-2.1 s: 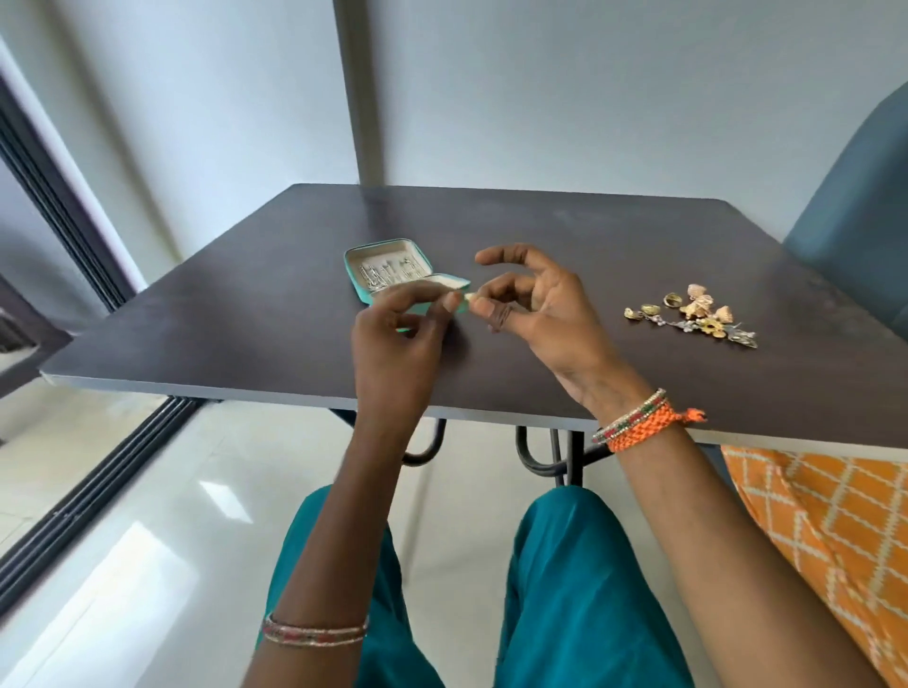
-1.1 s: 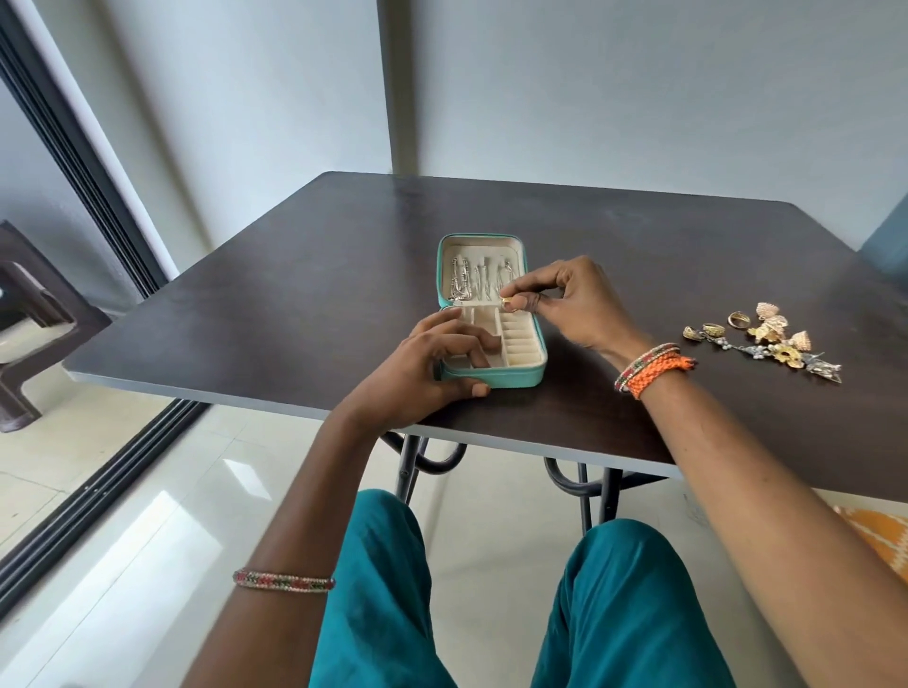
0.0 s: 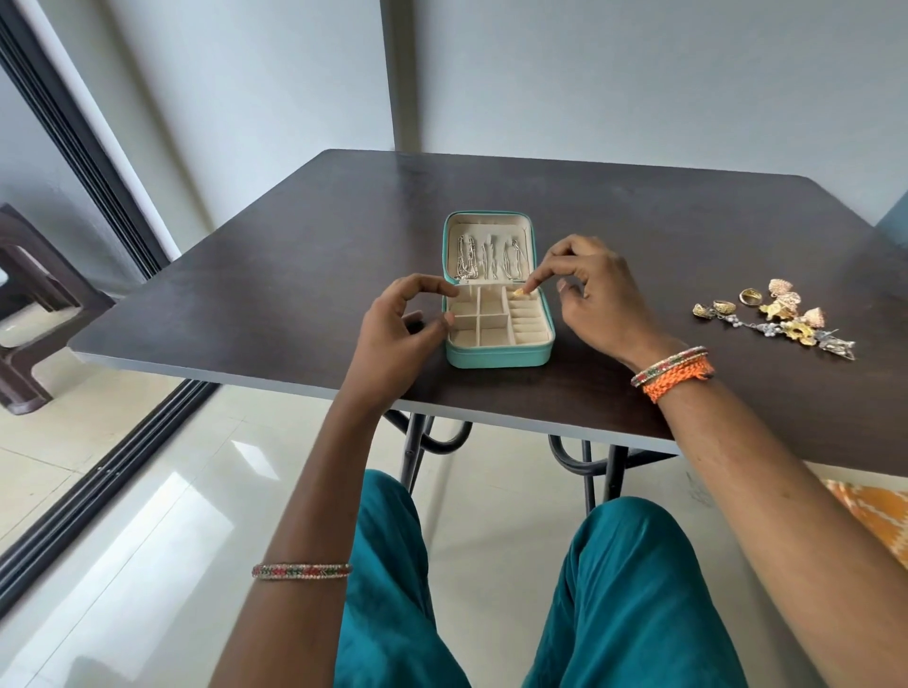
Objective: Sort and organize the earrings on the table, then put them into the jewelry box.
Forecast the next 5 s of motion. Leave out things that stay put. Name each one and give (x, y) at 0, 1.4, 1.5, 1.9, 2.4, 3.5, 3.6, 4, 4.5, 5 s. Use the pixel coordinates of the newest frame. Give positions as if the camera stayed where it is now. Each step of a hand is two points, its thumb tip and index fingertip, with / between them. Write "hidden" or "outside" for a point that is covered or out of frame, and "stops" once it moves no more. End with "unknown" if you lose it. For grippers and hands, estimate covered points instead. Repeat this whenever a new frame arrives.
gold ring: (749, 296) (749, 296) (749, 296) (749, 296) (761, 273) (613, 282) (600, 263) (532, 277) (529, 300) (520, 304)
left hand: (450, 314)/(459, 296) (712, 294)/(705, 270) (688, 295)/(692, 275) (643, 294)/(677, 276) (671, 288)/(696, 283) (580, 281)/(584, 282) (517, 274)/(519, 261) (471, 305)/(458, 263) (463, 319)/(462, 275) (462, 321)/(463, 285)
right hand: (570, 284)/(527, 286) (772, 326)/(755, 308) (772, 323)/(753, 309) (792, 277)/(760, 276) (766, 258)/(761, 268) (617, 296)/(598, 296) (603, 273)/(587, 274) (538, 277)/(534, 284) (533, 292)/(533, 295) (526, 301)/(537, 299)

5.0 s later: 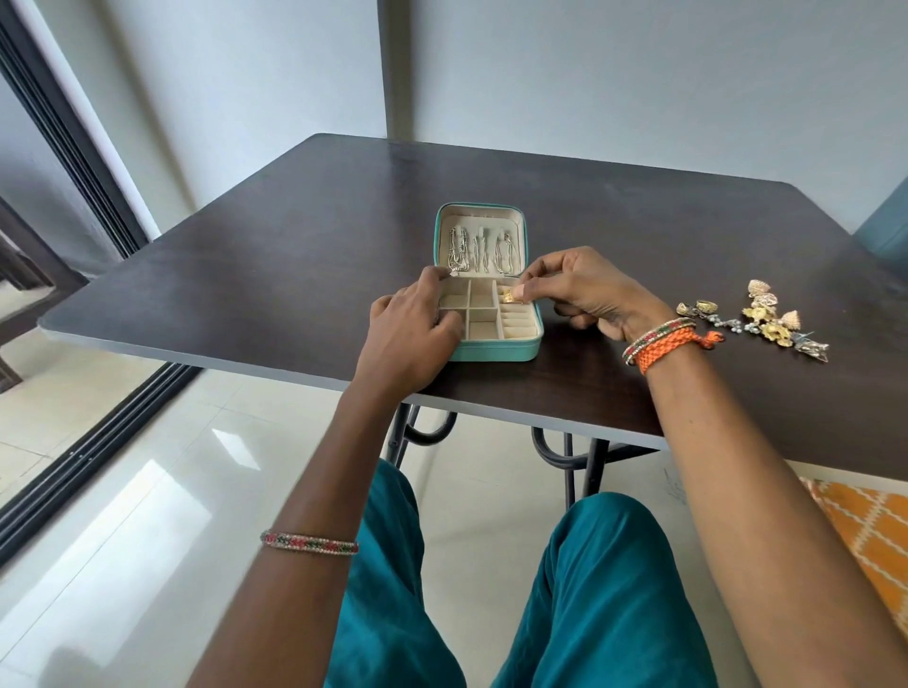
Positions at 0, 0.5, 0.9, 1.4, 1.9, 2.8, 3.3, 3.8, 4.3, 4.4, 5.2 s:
teal jewelry box: (485, 285) (486, 285) (514, 275) (514, 275) (514, 275) (514, 275) (489, 280) (487, 282) stops
gold ring: (705, 306) (705, 306) (705, 306) (705, 306) (714, 295) (651, 301) (536, 275) (521, 291) (513, 303) stops
left hand: (449, 311)/(451, 275) (452, 313)/(454, 274) (520, 286)/(545, 264) (630, 297)/(653, 289) (633, 293)/(655, 290) (610, 284)/(614, 260) (482, 327)/(423, 236) (475, 314)/(445, 263) (474, 321)/(446, 272) (474, 320)/(445, 264) (468, 320)/(445, 254)
right hand: (513, 294)/(524, 293) (516, 288)/(559, 279) (725, 230)/(750, 243) (750, 300)/(726, 297) (713, 290)/(715, 296) (642, 310)/(647, 307) (544, 278)/(543, 283) (529, 291)/(524, 298) (520, 304)/(514, 311) (520, 307)/(516, 310) (524, 289)/(524, 282)

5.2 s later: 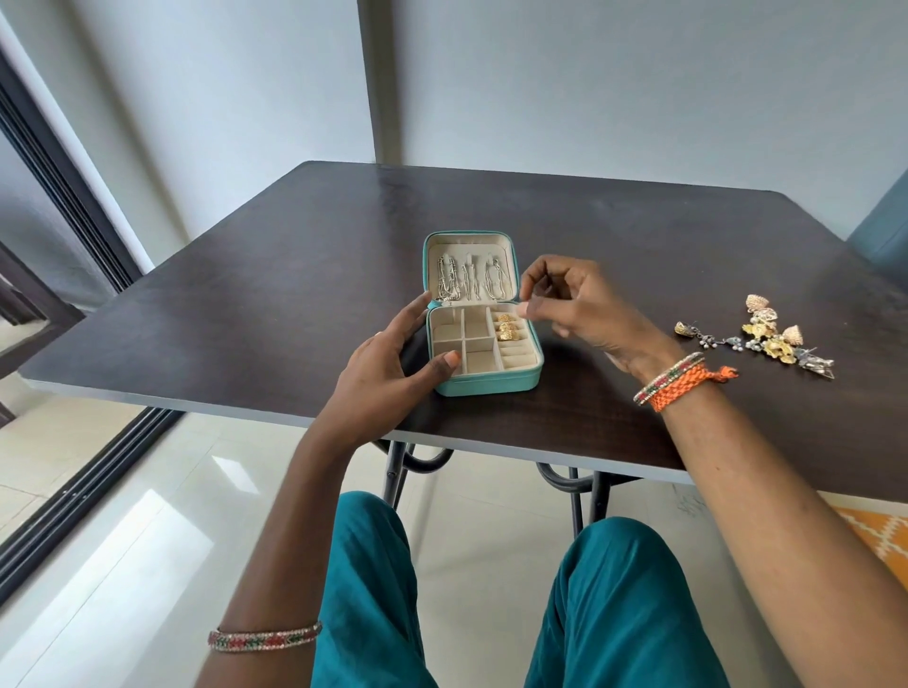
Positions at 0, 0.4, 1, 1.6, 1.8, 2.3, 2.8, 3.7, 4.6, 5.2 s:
gold ring: (684, 329) (684, 329) (684, 329) (684, 329) (683, 328) (689, 318) (684, 313) (705, 309) (713, 308) (651, 315)
silver dangling earring: (724, 342) (724, 342) (724, 342) (724, 342) (714, 341) (691, 339) (671, 337) (686, 346) (671, 333) hidden
left hand: (461, 353)/(435, 284) (463, 353)/(439, 286) (462, 352)/(441, 298) (643, 330)/(660, 305) (661, 329)/(664, 307) (686, 327)/(676, 309) (673, 316)/(671, 317) (684, 318)/(680, 331) (667, 311)/(668, 323) (619, 324)/(626, 312)
right hand: (517, 316)/(517, 310) (538, 313)/(497, 316) (579, 295)/(532, 288) (710, 327)/(699, 320) (685, 326)/(691, 315) (684, 320)/(686, 315) (688, 317)/(684, 307) (715, 303)/(701, 312) (707, 310)/(707, 316) (645, 317)/(648, 316)

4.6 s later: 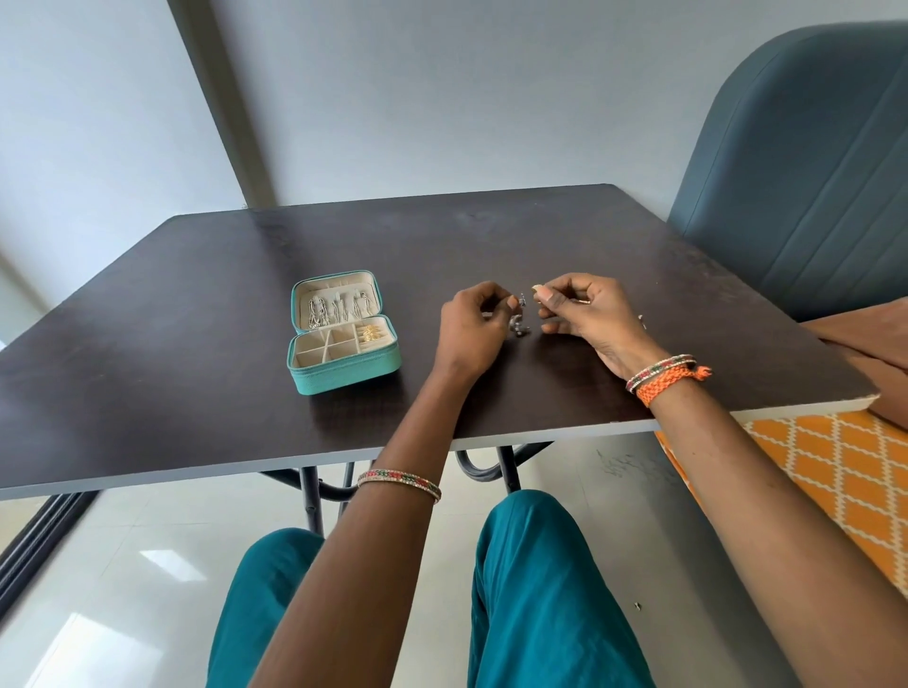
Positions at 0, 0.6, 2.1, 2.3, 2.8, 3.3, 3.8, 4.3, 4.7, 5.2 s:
gold ring: (538, 291) (455, 306) (369, 359) (366, 361) (368, 361) (371, 361) (371, 343) stops
silver dangling earring: (518, 318) hidden (498, 335) (498, 335) (498, 335) (498, 335) (498, 335) (501, 327) (513, 311) (512, 307)
left hand: (508, 300)/(513, 310) (443, 319)/(441, 308) (311, 371)/(321, 345) (313, 371)/(323, 345) (308, 370)/(322, 343) (305, 370)/(320, 342) (352, 346)/(366, 323) (450, 312)/(472, 297) (504, 306)/(506, 300) (508, 295)/(506, 300)
right hand: (537, 292)/(537, 298) (457, 309)/(453, 308) (368, 353)/(371, 355) (364, 355)/(371, 348) (371, 353)/(389, 348) (375, 359)/(390, 351) (497, 300)/(495, 300) (498, 318)/(501, 318) (514, 288)/(510, 290) (520, 286)/(510, 282)

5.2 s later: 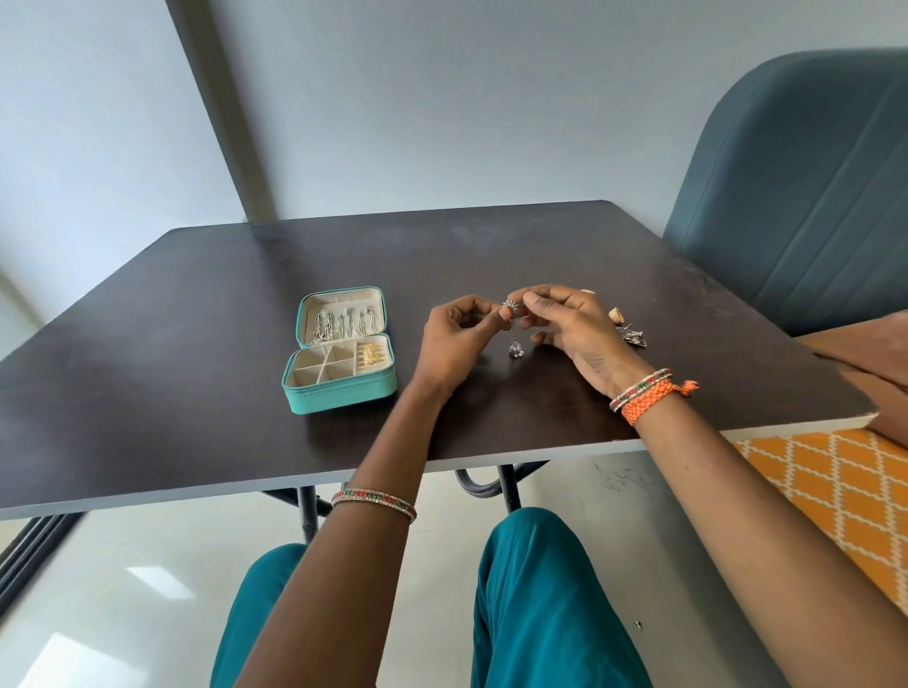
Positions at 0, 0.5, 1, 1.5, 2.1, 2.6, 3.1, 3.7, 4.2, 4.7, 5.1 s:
silver dangling earring: (514, 325) (516, 326) (518, 335) (516, 336) (517, 336) (503, 321) (501, 319) (477, 295) (444, 229) (393, 283) (351, 296)
silver dangling earring: hidden hidden hidden (613, 337) (596, 323) (514, 320) (512, 320) (516, 290) (485, 228) (432, 265) (406, 279)
left hand: (509, 312)/(507, 317) (516, 318)/(513, 306) (520, 314)/(516, 321) (520, 315)/(514, 324) (521, 314)/(517, 322) (507, 306)/(510, 306) (504, 303)/(506, 306) (481, 271)/(479, 257) (440, 200)/(444, 177) (387, 234)/(393, 222) (359, 256)/(368, 237)
right hand: (521, 304)/(511, 299) (521, 307)/(521, 303) (638, 300)/(635, 303) (607, 331)/(604, 329) (589, 292)/(605, 284) (513, 288)/(531, 281) (514, 294)/(507, 287) (505, 259)/(493, 252) (473, 194)/(462, 171) (444, 249)/(408, 221) (426, 281)/(377, 237)

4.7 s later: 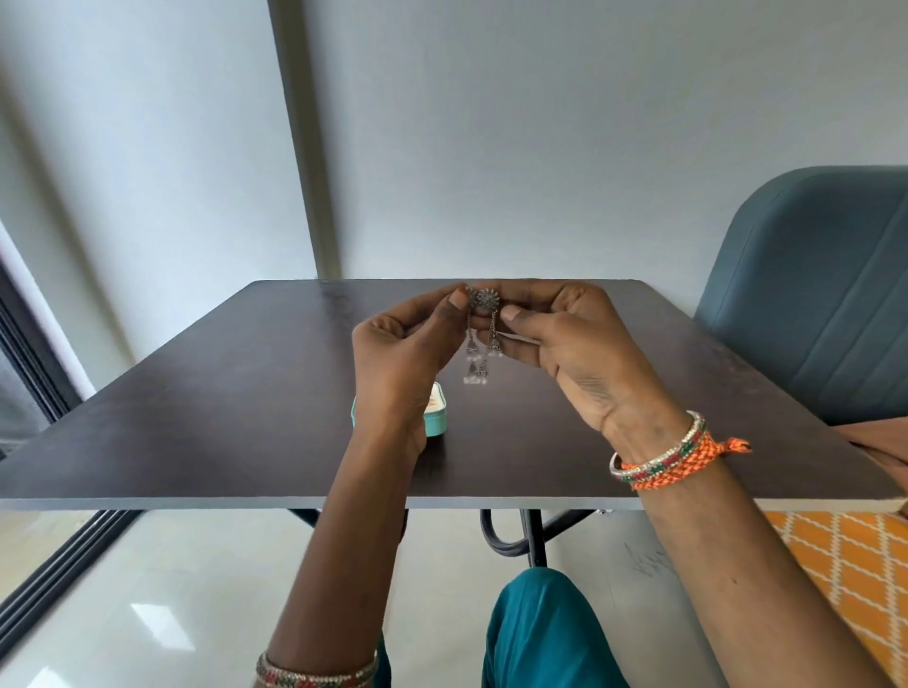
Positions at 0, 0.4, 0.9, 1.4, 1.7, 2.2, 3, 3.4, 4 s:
silver dangling earring: (474, 336) (450, 342) (435, 346) (441, 347) (439, 348) (438, 353) (432, 370) (416, 393) (404, 395)
silver dangling earring: (492, 326) (472, 335) (462, 344) (466, 342) (465, 341) (459, 344) (456, 356) (442, 383) (416, 392)
left hand: (462, 301)/(467, 292) (440, 315)/(448, 302) (427, 316)/(433, 304) (422, 324)/(438, 304) (423, 328)/(437, 307) (427, 320)/(436, 307) (432, 339)/(432, 325) (384, 344)/(409, 359) (403, 369)/(401, 357)
right hand: (503, 315)/(477, 291) (487, 338)/(454, 302) (465, 323)/(444, 301) (465, 326)/(446, 301) (479, 355)/(444, 303) (473, 339)/(442, 304) (449, 334)/(434, 317) (451, 376)/(420, 347) (411, 366)/(404, 356)

